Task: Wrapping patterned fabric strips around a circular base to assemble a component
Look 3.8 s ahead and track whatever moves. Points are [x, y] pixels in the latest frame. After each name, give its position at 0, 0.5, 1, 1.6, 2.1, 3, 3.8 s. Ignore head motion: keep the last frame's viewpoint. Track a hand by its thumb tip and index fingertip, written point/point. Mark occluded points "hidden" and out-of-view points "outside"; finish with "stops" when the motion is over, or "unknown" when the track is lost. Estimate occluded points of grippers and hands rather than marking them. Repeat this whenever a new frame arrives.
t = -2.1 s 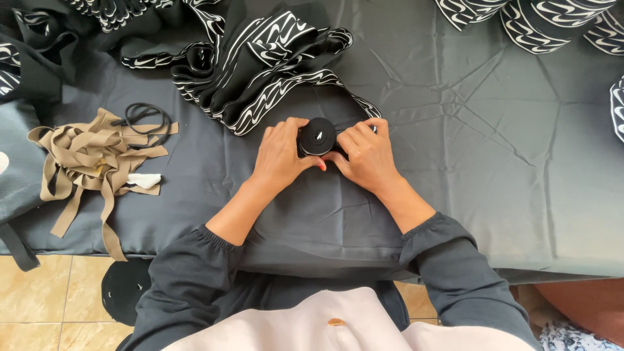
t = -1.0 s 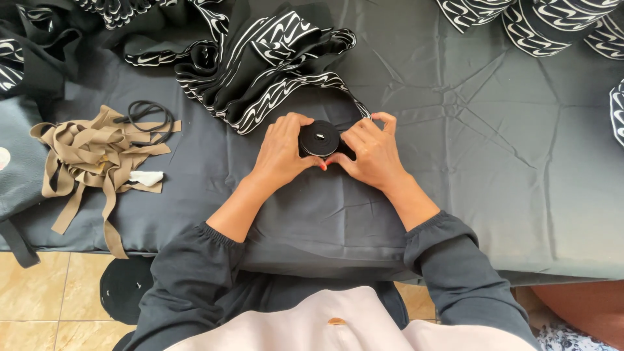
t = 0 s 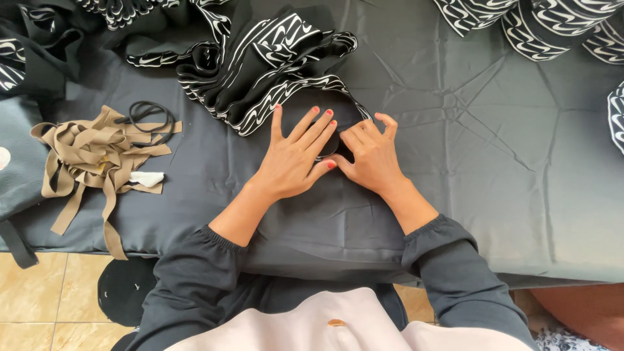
left hand: [337, 163]/[336, 122] [324, 151]/[320, 111] [322, 169]/[319, 111] [322, 167]/[313, 126] [322, 171]/[316, 120] [328, 169]/[321, 121] [331, 175]/[310, 121]
right hand: [329, 153]/[343, 138] [331, 151]/[345, 147] [325, 153]/[343, 149] [327, 154]/[342, 140] [329, 151]/[345, 142] [326, 157]/[340, 152] [321, 163]/[334, 137]

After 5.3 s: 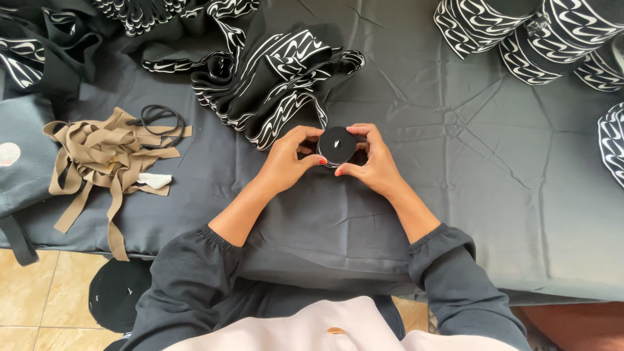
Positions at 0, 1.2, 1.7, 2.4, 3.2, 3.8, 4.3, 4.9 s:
left hand: [326, 161]/[324, 132] [327, 168]/[322, 132] [333, 174]/[322, 135] [325, 159]/[323, 130] [327, 156]/[317, 142] [333, 169]/[326, 138] [337, 171]/[321, 135] [335, 177]/[326, 137]
right hand: [333, 174]/[349, 131] [337, 166]/[357, 114] [329, 172]/[353, 120] [332, 169]/[361, 119] [333, 169]/[359, 121] [335, 176]/[348, 131] [338, 169]/[352, 125] [318, 189]/[314, 144]

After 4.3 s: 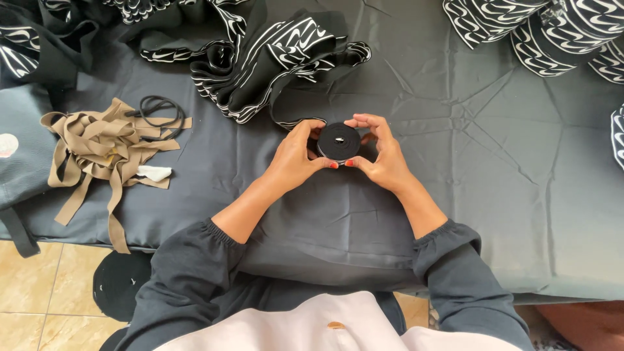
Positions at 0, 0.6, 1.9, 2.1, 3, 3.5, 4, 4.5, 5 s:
left hand: [340, 164]/[324, 127] [338, 171]/[329, 129] [337, 181]/[331, 136] [338, 178]/[329, 139] [335, 175]/[327, 134] [338, 172]/[320, 136] [334, 179]/[328, 137] [336, 176]/[329, 136] [333, 169]/[319, 135]
right hand: [341, 162]/[356, 117] [320, 183]/[317, 137] [328, 175]/[354, 112] [320, 192]/[318, 141] [337, 170]/[357, 110] [329, 169]/[355, 112] [335, 171]/[350, 114] [320, 188]/[335, 126] [322, 165]/[350, 117]

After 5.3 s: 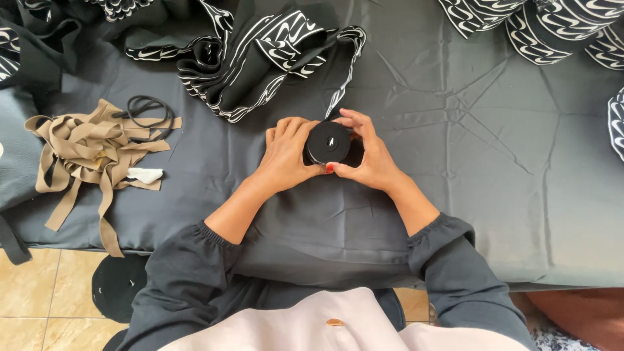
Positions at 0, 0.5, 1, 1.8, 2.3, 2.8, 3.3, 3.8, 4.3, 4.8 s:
right hand: [328, 167]/[343, 110] [311, 188]/[325, 123] [324, 160]/[347, 108] [312, 172]/[323, 121] [328, 166]/[338, 115] [309, 185]/[317, 126] [317, 163]/[343, 112] [314, 188]/[326, 120] [307, 190]/[319, 128] [320, 163]/[350, 105]

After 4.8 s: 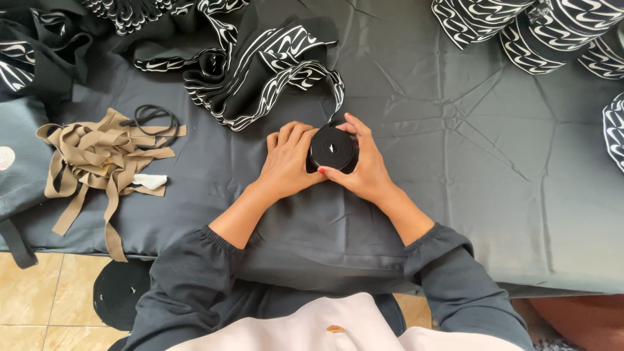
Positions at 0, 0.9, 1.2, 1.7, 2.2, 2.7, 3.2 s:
right hand: [320, 169]/[349, 113] [308, 192]/[320, 137] [318, 172]/[345, 119] [320, 193]/[336, 121] [317, 181]/[345, 117] [329, 175]/[342, 120] [316, 176]/[340, 122]

